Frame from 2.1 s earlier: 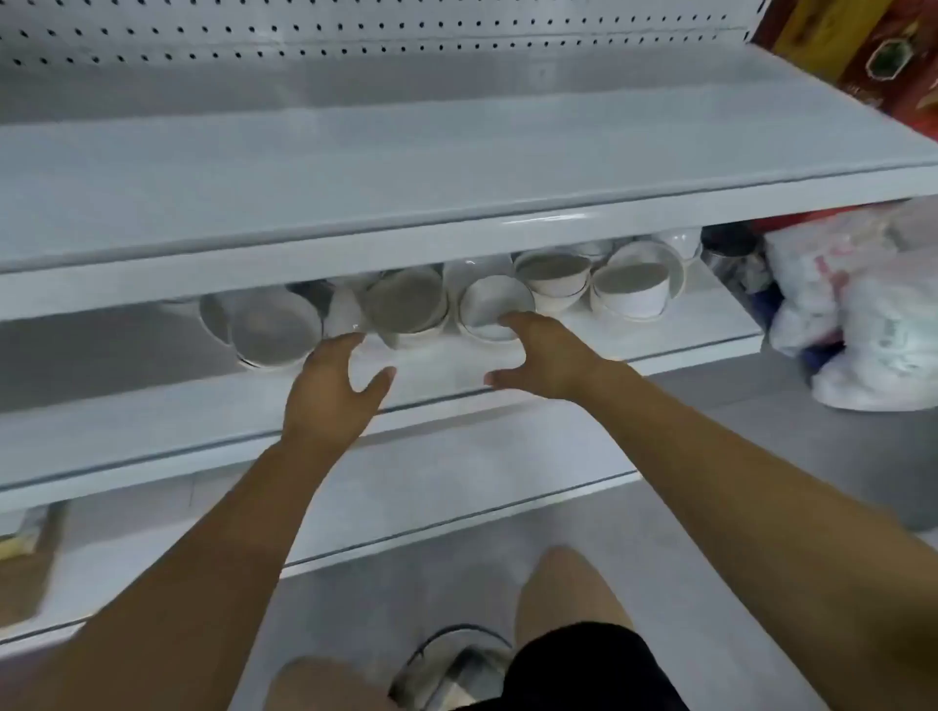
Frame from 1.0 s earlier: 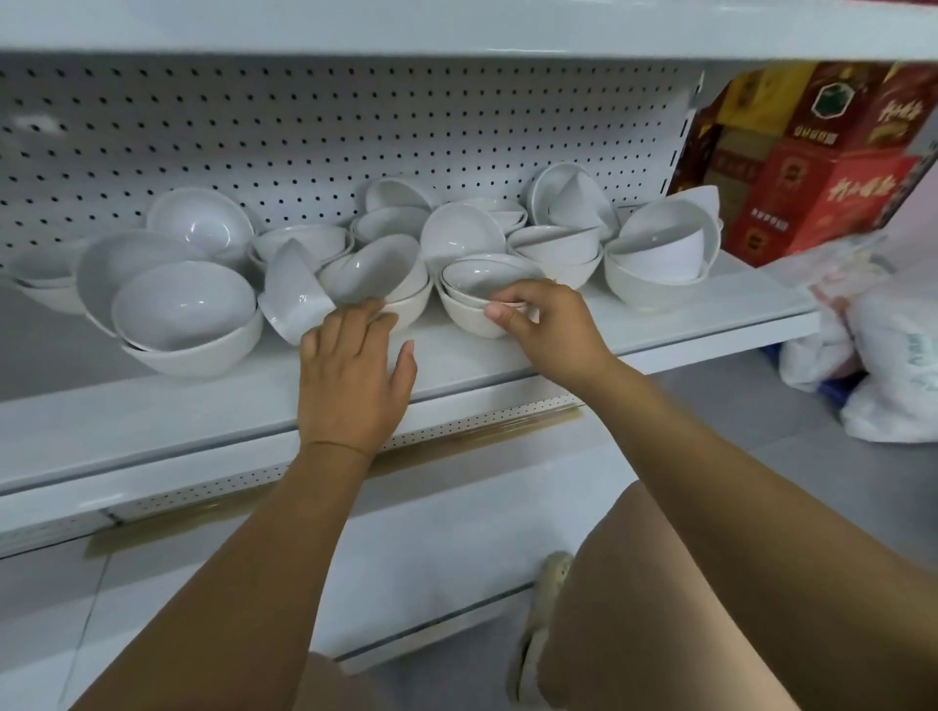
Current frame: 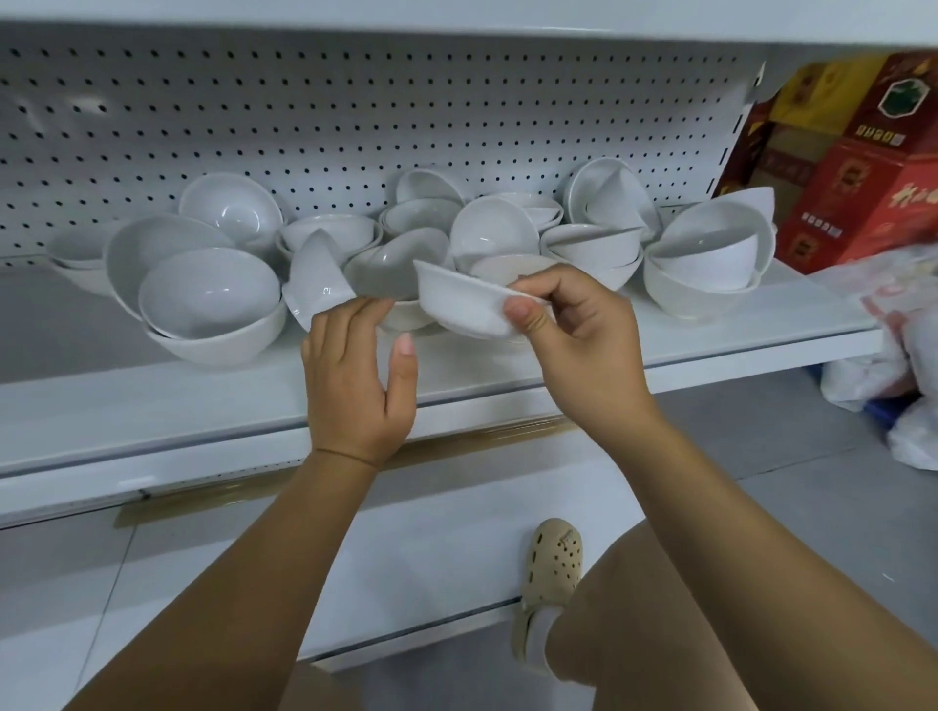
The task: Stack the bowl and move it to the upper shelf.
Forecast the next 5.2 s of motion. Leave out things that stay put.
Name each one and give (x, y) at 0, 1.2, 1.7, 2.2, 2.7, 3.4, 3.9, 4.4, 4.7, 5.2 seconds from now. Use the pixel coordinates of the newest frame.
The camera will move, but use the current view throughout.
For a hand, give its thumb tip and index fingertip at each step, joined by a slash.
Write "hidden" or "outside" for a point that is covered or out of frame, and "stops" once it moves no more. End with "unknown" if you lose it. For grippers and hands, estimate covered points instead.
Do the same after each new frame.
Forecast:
small white bowl with dark rim: (476, 303) (457, 355) (458, 358) (457, 358) (457, 357) (440, 375) (447, 375) (457, 375) (459, 377) (564, 380)
small white bowl with dark rim: (592, 246) (592, 246) (592, 246) (581, 244) (582, 222) (475, 333) (455, 335) (460, 340) (459, 341) (560, 347)
left hand: (397, 334)/(386, 304) (446, 386)/(418, 358) (459, 398)/(415, 361) (457, 395)/(415, 362) (458, 394)/(414, 361) (460, 394)/(410, 318) (463, 395)/(406, 318) (466, 406)/(417, 320) (464, 407)/(426, 316) (576, 419)/(534, 318)
right hand: (508, 305)/(508, 302) (520, 372)/(522, 356) (608, 246)/(613, 223) (598, 249)/(608, 241) (601, 226)/(611, 218) (512, 356)/(517, 346) (493, 366)/(495, 357) (509, 369)/(524, 320) (508, 371)/(518, 325) (625, 381)/(636, 331)

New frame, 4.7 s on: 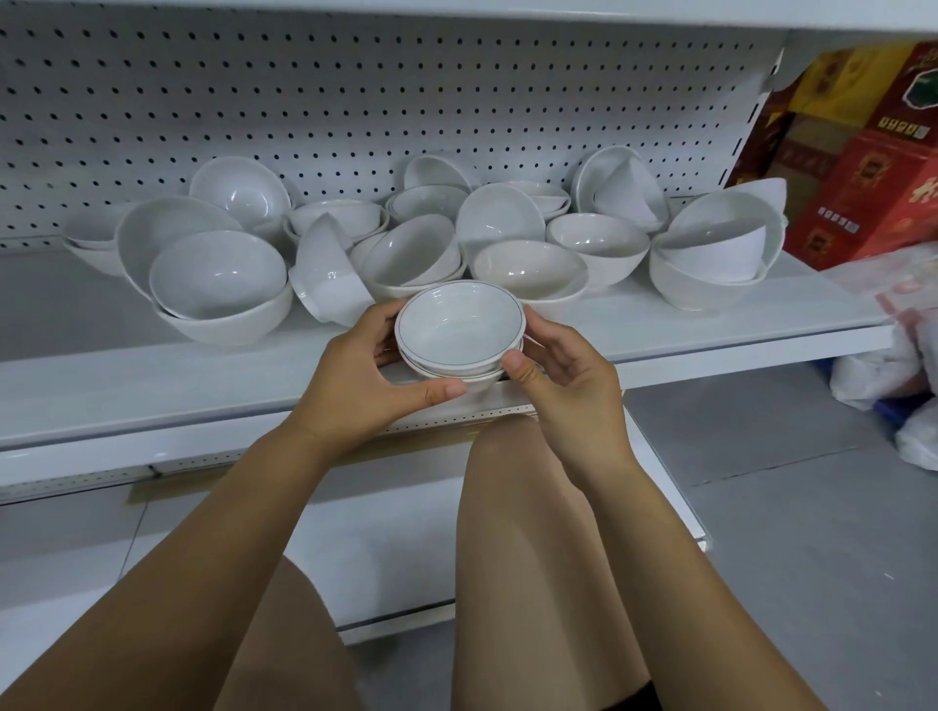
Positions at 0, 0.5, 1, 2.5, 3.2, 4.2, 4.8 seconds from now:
small white bowl with dark rim: (459, 364) (562, 368) (649, 346) (649, 327) (650, 327) (649, 344) (641, 344)
small white bowl with dark rim: (460, 328) (580, 324) (675, 304) (664, 284) (664, 284) (669, 313) (662, 314)
small white bowl with dark rim: (538, 196) (538, 196) (538, 196) (526, 193) (541, 163) (656, 281) (652, 284)
left hand: (462, 393)/(428, 302) (572, 407)/(534, 306) (669, 371)/(619, 294) (663, 339)/(605, 281) (665, 339)/(605, 281) (662, 333)/(607, 282) (650, 337)/(602, 284)
right hand: (508, 358)/(519, 313) (622, 370)/(636, 320) (705, 342)/(710, 304) (536, 216)/(546, 217) (557, 159)/(570, 177) (692, 292)/(686, 296) (686, 306)/(671, 282)

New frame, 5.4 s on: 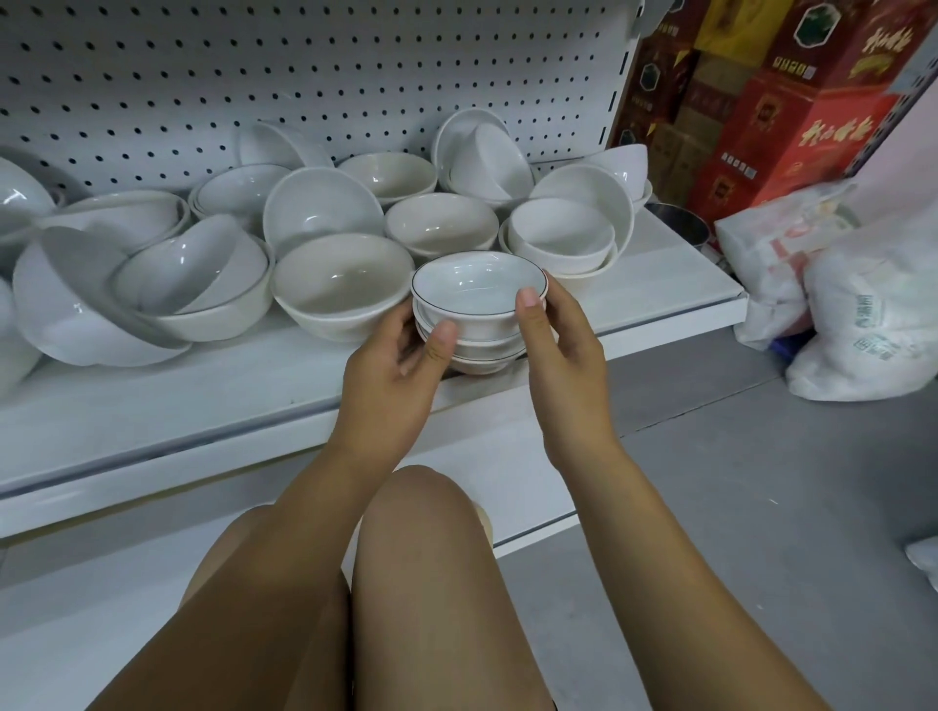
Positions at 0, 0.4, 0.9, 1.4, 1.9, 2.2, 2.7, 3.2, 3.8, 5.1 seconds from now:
small white bowl with dark rim: (478, 361) (479, 360) (481, 358) (471, 390) (275, 456) (209, 451) (213, 422) stops
small white bowl with dark rim: (478, 339) (479, 338) (480, 335) (470, 366) (270, 429) (203, 427) (208, 403) stops
small white bowl with dark rim: (479, 295) (480, 292) (480, 290) (467, 317) (254, 369) (184, 370) (195, 360) stops
small white bowl with dark rim: (242, 194) (242, 194) (242, 194) (242, 194) (242, 194) (242, 194) (242, 194) (242, 194) (223, 193) (236, 163)
left hand: (455, 328)/(437, 289) (450, 329)/(437, 291) (452, 320)/(443, 291) (426, 335)/(438, 326) (193, 413)/(215, 379) (165, 430)/(162, 376) (267, 429)/(159, 344) (259, 449)/(155, 342) (250, 434)/(154, 341) (251, 443)/(150, 339)
right hand: (522, 291)/(521, 267) (523, 291)/(524, 262) (527, 290)/(534, 262) (530, 313)/(497, 306) (328, 359)/(299, 354) (251, 358)/(242, 358) (263, 356)/(257, 357) (254, 192)/(267, 210) (235, 196)/(282, 213) (233, 138)/(235, 140)

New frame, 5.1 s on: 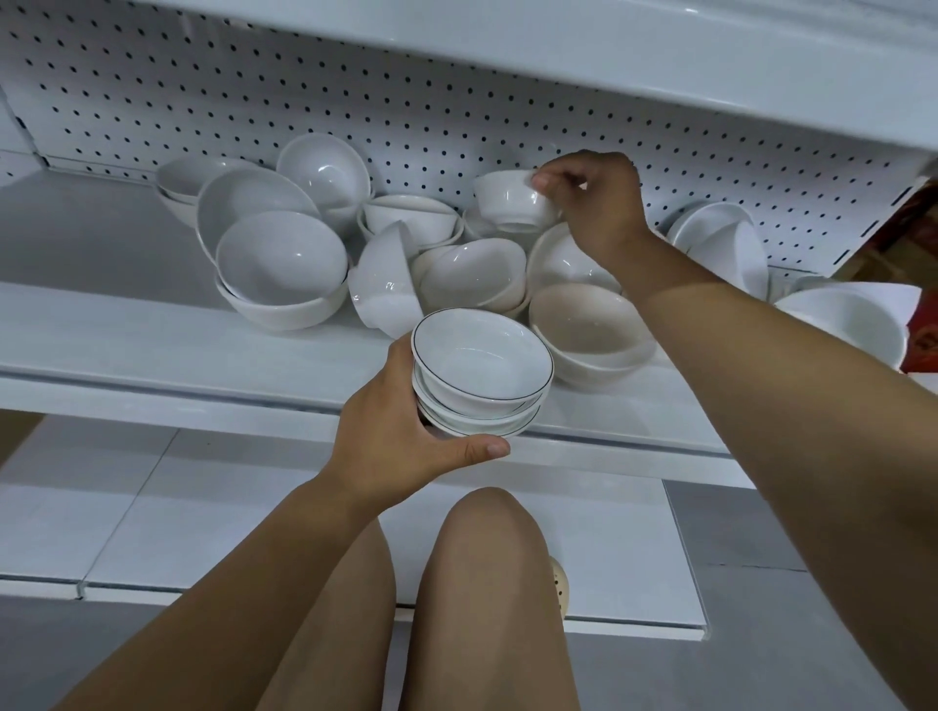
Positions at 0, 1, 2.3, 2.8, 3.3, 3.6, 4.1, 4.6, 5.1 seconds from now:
small white bowl with dark rim: (476, 421) (475, 427) (473, 428) (469, 432) (509, 495) (622, 672) outside outside hidden
small white bowl with dark rim: (478, 402) (476, 407) (476, 408) (474, 412) (519, 472) (644, 646) outside outside hidden
small white bowl with dark rim: (482, 362) (479, 378) (480, 384) (479, 388) (531, 444) (674, 612) outside outside hidden
small white bowl with dark rim: (517, 199) (492, 342) (487, 341) (491, 344) (553, 391) (730, 549) outside outside hidden
left hand: (508, 449)/(446, 330) (510, 440)/(443, 330) (499, 420)/(448, 338) (469, 363)/(449, 311) (527, 433)/(498, 360) (676, 652)/(653, 469) unknown
right hand: (537, 184)/(534, 184) (543, 350)/(533, 351) (528, 423)/(544, 373) (495, 440)/(538, 375) (538, 513)/(608, 437) (666, 707)/(781, 609) outside outside unknown

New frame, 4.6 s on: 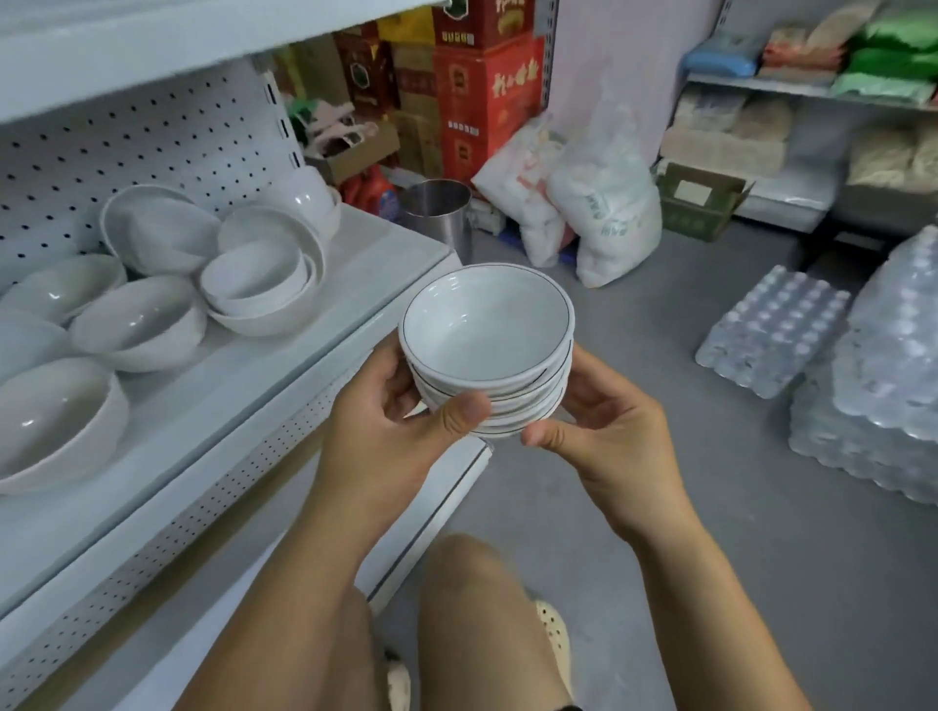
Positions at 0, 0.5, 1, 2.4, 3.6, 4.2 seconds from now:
small white bowl with dark rim: (491, 421) outside hidden outside outside outside
small white bowl with dark rim: (491, 402) outside hidden outside outside outside
small white bowl with dark rim: (490, 377) outside hidden outside outside outside
small white bowl with dark rim: (487, 327) outside hidden outside outside outside
left hand: (503, 398)/(451, 330) (698, 11)/(645, 14) unknown
right hand: (520, 440)/(538, 346) (716, 148)/(763, 81) outside outside outside outside

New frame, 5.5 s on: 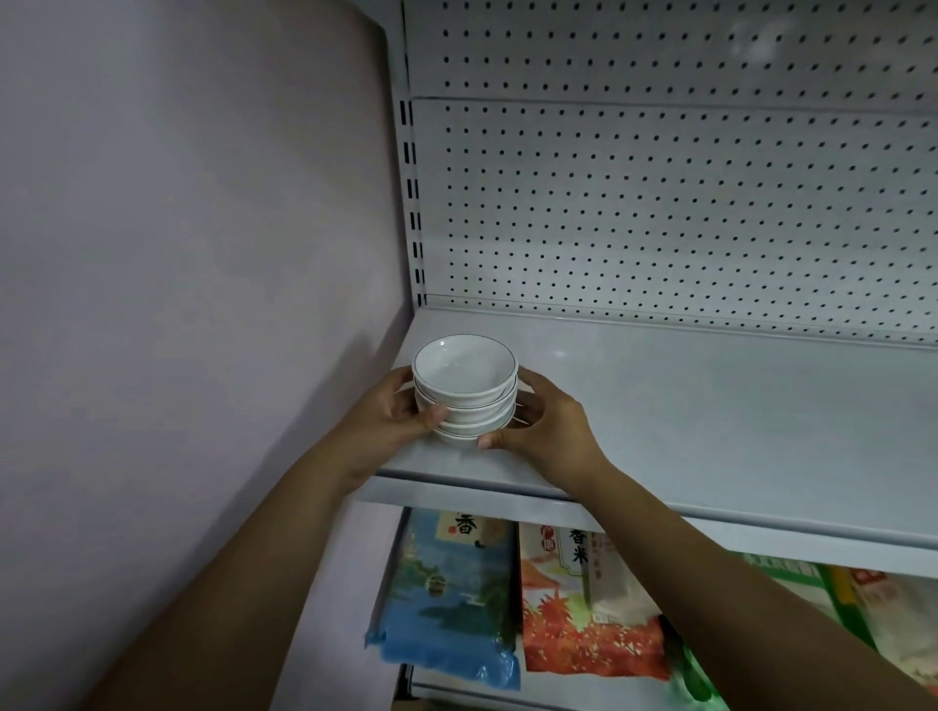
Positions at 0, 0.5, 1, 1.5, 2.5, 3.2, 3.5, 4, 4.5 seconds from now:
small white bowl with dark rim: (466, 428) (448, 406) (452, 340) (448, 309) (467, 330) hidden hidden hidden hidden
small white bowl with dark rim: (466, 415) (448, 392) (453, 327) (449, 298) (467, 317) hidden hidden hidden hidden
small white bowl with dark rim: (466, 399) (447, 376) (453, 314) (449, 286) (467, 303) hidden hidden hidden hidden
small white bowl with dark rim: (465, 368) (444, 351) (452, 296) (450, 269) (467, 285) hidden hidden hidden hidden
left hand: (446, 413)/(438, 373) (422, 384)/(411, 357) (420, 400)/(383, 379) (421, 399)/(384, 376) (474, 460)/(445, 426) outside outside unknown
right hand: (481, 452)/(507, 371) (449, 428)/(500, 335) (444, 355)/(487, 290) (438, 330)/(486, 277) (591, 498)/(616, 436) outside outside unknown

